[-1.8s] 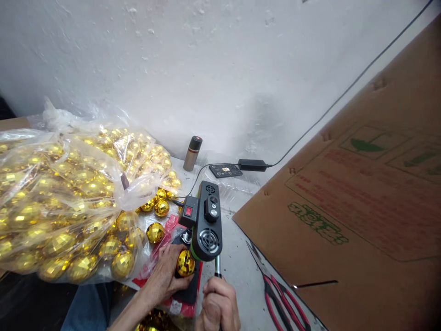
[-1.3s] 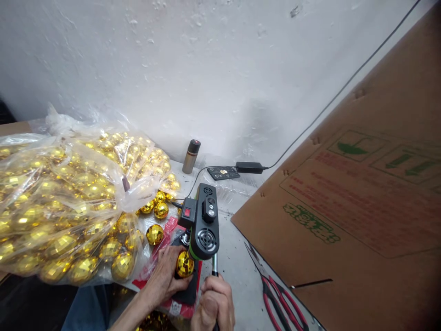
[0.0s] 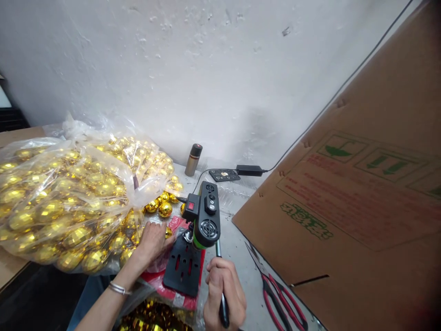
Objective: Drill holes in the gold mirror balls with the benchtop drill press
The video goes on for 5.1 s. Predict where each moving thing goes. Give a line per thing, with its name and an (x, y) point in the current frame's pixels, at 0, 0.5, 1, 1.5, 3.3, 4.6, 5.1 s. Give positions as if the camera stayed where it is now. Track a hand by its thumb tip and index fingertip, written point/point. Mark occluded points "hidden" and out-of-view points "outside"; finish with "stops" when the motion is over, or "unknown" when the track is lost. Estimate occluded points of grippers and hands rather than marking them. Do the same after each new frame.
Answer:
gold mirror ball: (166, 234) (177, 249) (184, 261) (186, 260) (188, 262) (178, 292) hidden
gold mirror ball: (165, 210) (165, 210) (165, 210) (165, 210) (165, 210) (165, 210) (169, 226)
drill press lever with black grip: (221, 283) (227, 281) (225, 282) (229, 278) (218, 274) hidden (221, 280)
left hand: (173, 232)/(167, 228) (182, 253)/(176, 238) (184, 273)/(186, 249) (187, 273)/(190, 248) (187, 273)/(188, 257) (180, 292)/(181, 257) (168, 215)/(175, 210)
right hand: (216, 271)/(206, 286) (220, 264)/(210, 282) (218, 268)/(207, 282) (224, 259)/(211, 277) (216, 278)/(200, 291) unknown

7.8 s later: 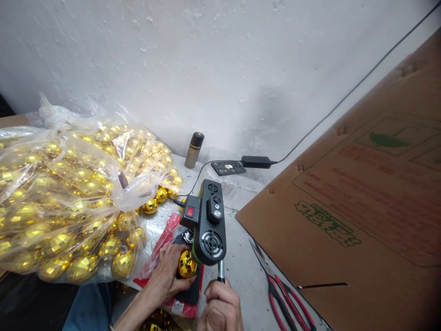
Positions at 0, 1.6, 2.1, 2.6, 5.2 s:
gold mirror ball: (150, 205) hidden (168, 236) (179, 258) (186, 263)
drill press lever with black grip: (221, 294) hidden (231, 306) (235, 308) (221, 295)
left hand: (186, 275)/(187, 255) (152, 207)/(162, 205) (176, 242)/(172, 229) (184, 265)/(177, 244) (186, 272)/(186, 255)

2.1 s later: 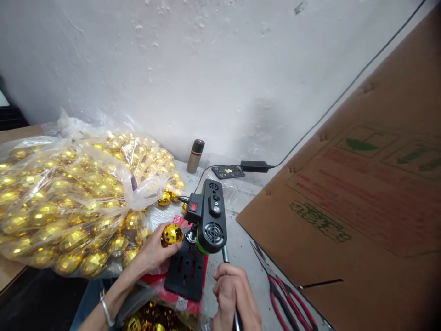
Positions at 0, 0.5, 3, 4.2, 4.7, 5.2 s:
gold mirror ball: (172, 235) (183, 257) (190, 260) (188, 277) hidden hidden
left hand: (180, 241)/(176, 230) (187, 265)/(180, 245) (190, 272)/(190, 256) (188, 295)/(191, 261) unknown
right hand: (226, 274)/(210, 298) (230, 271)/(215, 295) (219, 289)/(203, 298) unknown

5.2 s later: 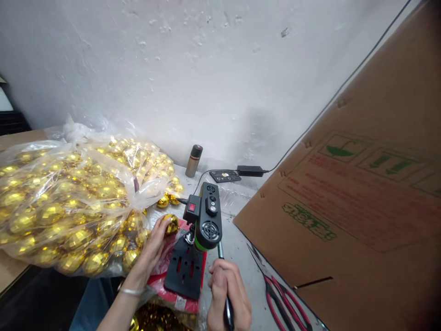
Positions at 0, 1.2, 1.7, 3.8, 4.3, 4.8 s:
gold mirror ball: hidden (188, 260) (189, 261) (186, 289) hidden hidden
gold mirror ball: (163, 201) (163, 201) (163, 201) (163, 201) (167, 197) (177, 242)
right hand: (220, 270)/(207, 288) (218, 272)/(207, 287) (216, 279)/(202, 292) unknown

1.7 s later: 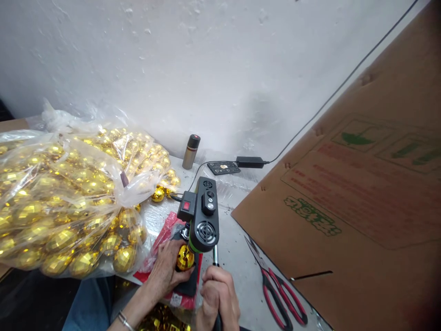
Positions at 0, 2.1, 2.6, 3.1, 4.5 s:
gold mirror ball: (185, 257) (182, 286) hidden hidden hidden
gold mirror ball: (158, 194) (158, 194) (162, 192) (171, 241) (185, 257)
drill press lever with black grip: (216, 284) hidden hidden (226, 286) hidden
left hand: (189, 267)/(187, 250) (181, 280)/(179, 247) (162, 204)/(167, 194) (175, 232)/(174, 233) (186, 268)/(187, 250)

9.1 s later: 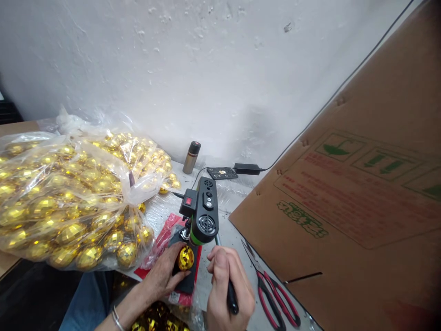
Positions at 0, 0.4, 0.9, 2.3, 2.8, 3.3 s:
drill press lever with black grip: (225, 272) (226, 270) (223, 275) (214, 273) (214, 275) (214, 277)
right hand: (219, 256)/(205, 266) (221, 252)/(206, 265) (220, 258)/(205, 276) (208, 276)/(196, 287) unknown

